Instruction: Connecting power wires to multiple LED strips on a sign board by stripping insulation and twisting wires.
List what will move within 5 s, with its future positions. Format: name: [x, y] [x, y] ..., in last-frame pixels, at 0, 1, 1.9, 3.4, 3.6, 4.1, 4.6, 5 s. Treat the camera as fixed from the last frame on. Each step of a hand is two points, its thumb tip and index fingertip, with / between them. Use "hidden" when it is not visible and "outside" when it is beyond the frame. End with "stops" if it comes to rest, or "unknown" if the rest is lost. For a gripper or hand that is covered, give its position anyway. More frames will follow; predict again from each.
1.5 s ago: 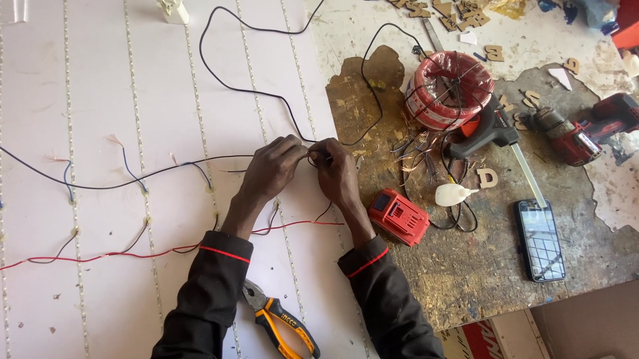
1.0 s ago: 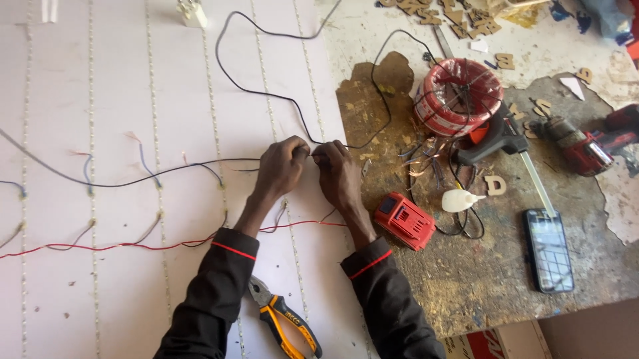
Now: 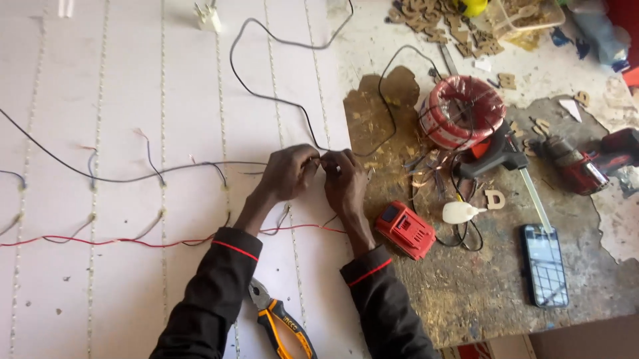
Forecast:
orange and black pliers: [278, 319] [278, 319] [278, 319] [278, 319] [264, 308] [286, 287] [255, 205] [256, 183]
long black wire: [205, 164] [207, 164] [184, 168] [128, 202] [130, 203] [128, 203] [122, 208] [122, 206]
left hand: [320, 160]/[320, 162] [313, 153]/[313, 153] [269, 172]/[285, 172] [215, 169]/[221, 165] [216, 172]/[223, 164] [223, 172]/[233, 158] stops
right hand: [326, 160]/[323, 161] [328, 156]/[327, 140] [336, 158]/[331, 159] [305, 258]/[313, 235] [257, 353]/[277, 301] [276, 308]/[292, 277] [245, 217]/[246, 201] [243, 194]/[249, 174]

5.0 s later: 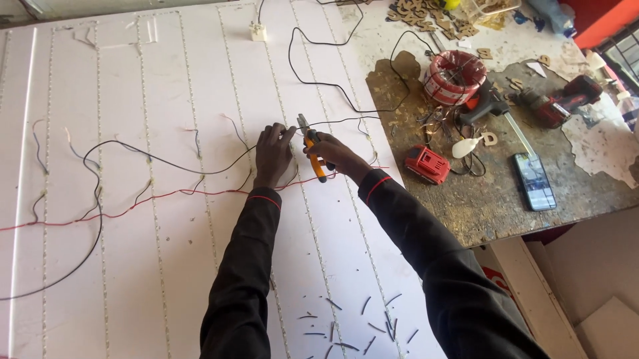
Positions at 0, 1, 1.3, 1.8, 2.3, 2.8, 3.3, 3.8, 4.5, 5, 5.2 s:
orange and black pliers: [313, 146] [320, 152] [318, 152] [315, 151] [311, 152] [321, 152] [319, 183] [315, 210] stops
long black wire: [220, 172] [215, 148] [218, 140] [217, 125] [215, 126] [225, 143] [222, 125] [220, 119] [224, 118] stops
short blue lead wire: [321, 137] [321, 137] [321, 137] [321, 137] [321, 137] [321, 137] [321, 137] [309, 136] [313, 126] [309, 132] [309, 129]
left hand: [286, 141]/[295, 130] [289, 123]/[295, 122] [288, 123]/[295, 121] [279, 120]/[288, 119] [280, 129]/[288, 126] [302, 135]/[305, 128] [290, 122]/[296, 121] [294, 120]/[299, 122] [291, 126]/[302, 126] [304, 129]/[306, 127] [306, 128]/[306, 128]
right hand: [306, 153]/[305, 141] [306, 156]/[303, 146] [302, 156]/[300, 144] [303, 160]/[302, 144] [305, 156]/[303, 142] [311, 164]/[309, 141] [317, 197]/[309, 178] [315, 139]/[312, 137] [315, 130]/[313, 127] stops

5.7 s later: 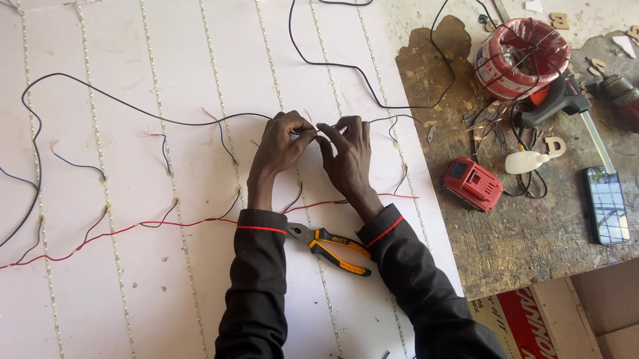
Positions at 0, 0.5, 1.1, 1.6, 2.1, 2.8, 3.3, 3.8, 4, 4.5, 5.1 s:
long black wire: [208, 124] [208, 121] [208, 120] [206, 121] [207, 125] [210, 127] [207, 132] [206, 131] [208, 137] stops
left hand: [315, 132]/[314, 137] [308, 132]/[309, 141] [306, 134]/[307, 141] [309, 136]/[310, 142] [312, 136]/[313, 135] [316, 130]/[318, 132] [319, 142]/[320, 136] [307, 111]/[298, 127] [264, 97]/[263, 106] [319, 129]/[320, 125] [315, 132]/[319, 143]
right hand: [319, 137]/[320, 126] [315, 138]/[315, 130] [318, 136]/[317, 125] [317, 138]/[315, 138] [321, 131]/[321, 131] [324, 129]/[323, 127] [326, 131]/[323, 132] [318, 134]/[317, 136] [322, 131]/[320, 131] stops

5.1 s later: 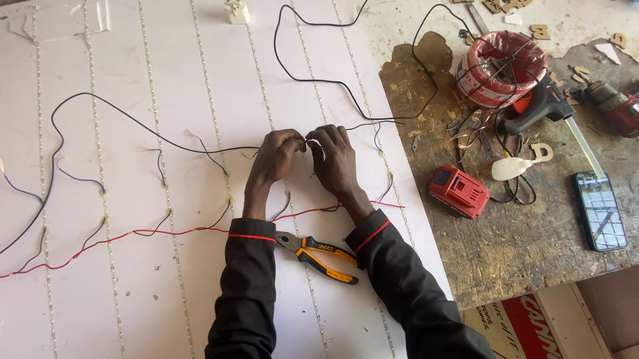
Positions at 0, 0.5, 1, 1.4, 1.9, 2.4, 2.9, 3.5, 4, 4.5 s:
short blue lead wire: [307, 142] [309, 148] [314, 148] [309, 139] [310, 138] [317, 148] [317, 146] [306, 139] [319, 133] [314, 139]
left hand: [303, 142]/[307, 152] [301, 151]/[313, 152] [312, 153]/[316, 148] [302, 138]/[309, 136] [301, 139]/[307, 138] [306, 137]/[314, 132] [301, 151]/[312, 148] [301, 127]/[304, 139] [312, 132]/[317, 125] [301, 142]/[310, 141]
right hand: [309, 142]/[308, 138] [307, 142]/[302, 144] [319, 138]/[312, 136] [310, 140]/[308, 131] [316, 139]/[313, 136] [317, 138]/[317, 135] [318, 139]/[314, 140] [311, 139]/[306, 140] [321, 135]/[317, 128] [318, 135]/[313, 137]

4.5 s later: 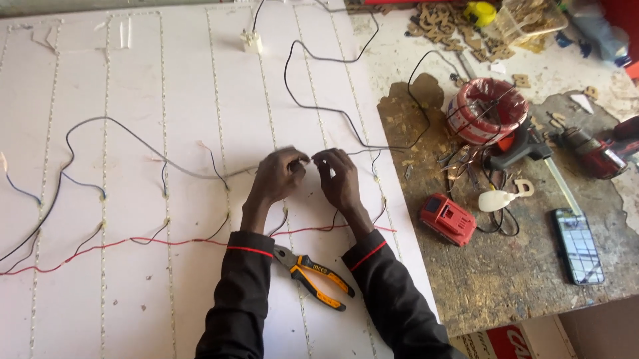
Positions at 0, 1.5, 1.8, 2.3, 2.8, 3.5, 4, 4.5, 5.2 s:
short blue lead wire: [313, 162] [316, 170] [310, 166] [310, 167] [317, 169] [317, 170] [318, 174] [321, 176] [314, 163]
left hand: [301, 163]/[309, 163] [310, 162]/[310, 165] [301, 165]/[307, 166] [306, 152]/[303, 171] [314, 157]/[314, 159] [308, 158]/[313, 166] [310, 163]/[315, 168] [315, 165]/[320, 164] [306, 161]/[312, 163]

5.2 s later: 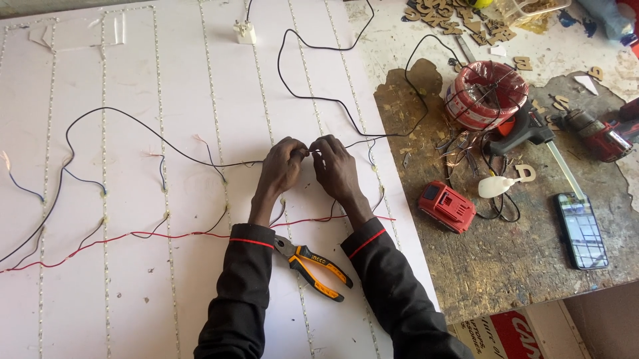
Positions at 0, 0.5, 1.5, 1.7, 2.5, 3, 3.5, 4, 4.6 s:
long black wire: [204, 163] [202, 164] [204, 160] [203, 164] [203, 160] [202, 177] [203, 169] [206, 162] [206, 163]
left hand: [302, 151]/[309, 153] [302, 151]/[309, 154] [305, 146]/[311, 149] [304, 148]/[308, 152] [308, 157]/[311, 155] [313, 160]/[317, 153] [306, 150]/[307, 152] [294, 139]/[294, 133] [305, 143]/[308, 147]

